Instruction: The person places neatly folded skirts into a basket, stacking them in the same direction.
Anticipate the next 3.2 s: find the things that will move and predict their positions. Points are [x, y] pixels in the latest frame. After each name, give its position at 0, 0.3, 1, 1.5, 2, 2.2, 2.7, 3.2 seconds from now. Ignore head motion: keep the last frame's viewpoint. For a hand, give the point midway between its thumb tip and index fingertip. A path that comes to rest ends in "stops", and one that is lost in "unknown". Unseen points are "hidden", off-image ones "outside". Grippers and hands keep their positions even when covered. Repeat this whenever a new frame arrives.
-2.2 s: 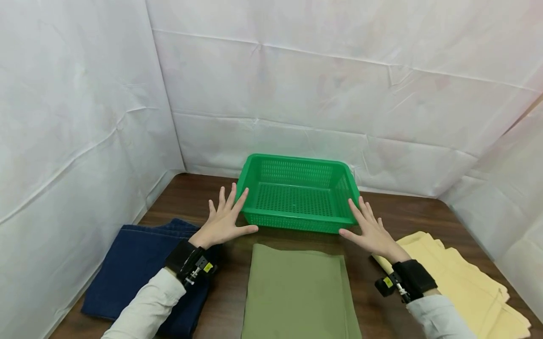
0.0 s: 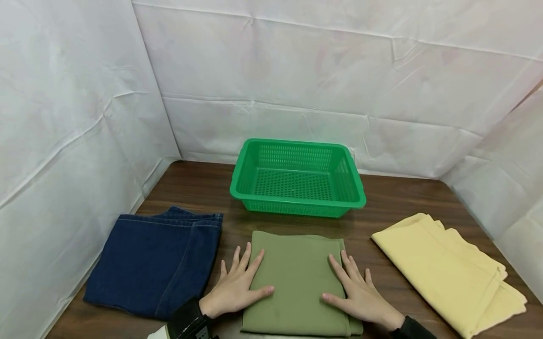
right hand: [326, 276] [325, 274] [337, 273] [328, 274] [328, 270] [330, 268] [326, 273] [329, 269]

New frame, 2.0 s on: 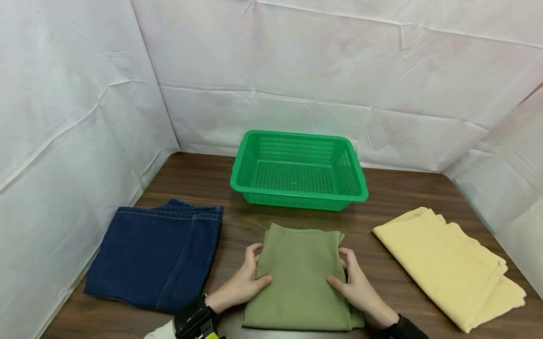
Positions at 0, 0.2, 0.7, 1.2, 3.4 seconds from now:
folded olive green skirt: [301, 276] [300, 276] [298, 281] [298, 280] [303, 222]
left hand: [266, 261] [265, 259] [267, 262] [265, 259] [258, 197]

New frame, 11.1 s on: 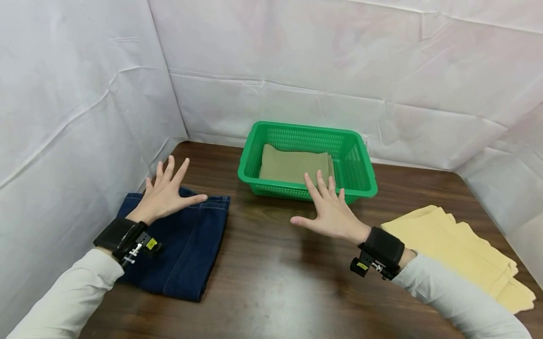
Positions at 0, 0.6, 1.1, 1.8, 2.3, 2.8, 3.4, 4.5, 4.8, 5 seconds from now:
folded dark blue denim skirt: [172, 242] [172, 242] [173, 242] [202, 253] [236, 264] [266, 272] [292, 276] stops
left hand: [191, 177] [154, 196] [154, 205] [182, 216] [213, 228] [245, 236] [268, 241] [249, 246] [255, 246] [258, 245]
right hand: [298, 196] [285, 221] [282, 233] [285, 241] [298, 245] [317, 248] [338, 253] [335, 267] [336, 264] [332, 258]

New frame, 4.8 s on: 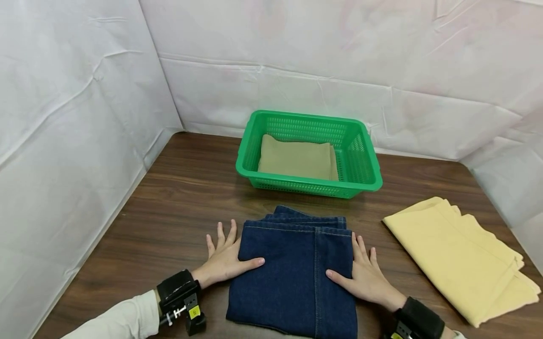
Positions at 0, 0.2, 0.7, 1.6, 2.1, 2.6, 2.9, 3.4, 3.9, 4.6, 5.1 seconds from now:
folded dark blue denim skirt: [294, 273] [293, 273] [295, 273] [298, 274] [298, 273] [298, 276] [296, 276] [296, 274] [299, 271] [302, 261] [305, 249]
left hand: [255, 244] [258, 243] [264, 239] [265, 251] [264, 247] [261, 248] [257, 245] [256, 243] [257, 239] [256, 227] [256, 214]
right hand: [339, 261] [335, 255] [336, 254] [333, 263] [335, 266] [337, 267] [337, 266] [337, 263] [343, 260] [352, 248] [356, 235]

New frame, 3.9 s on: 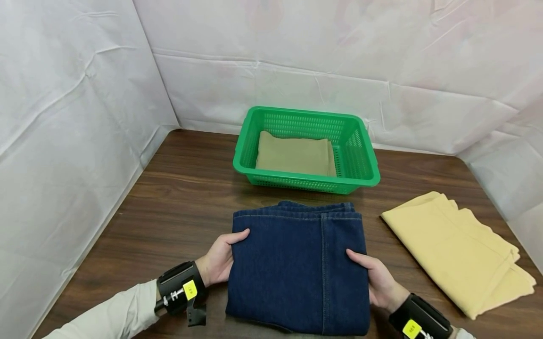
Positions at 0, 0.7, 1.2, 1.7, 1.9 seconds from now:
folded dark blue denim skirt: [298, 267] [301, 258] [304, 246] [308, 234] hidden
left hand: [255, 237] [255, 225] [254, 211] [254, 197] unknown
right hand: [342, 256] [350, 244] [355, 231] [364, 218] unknown

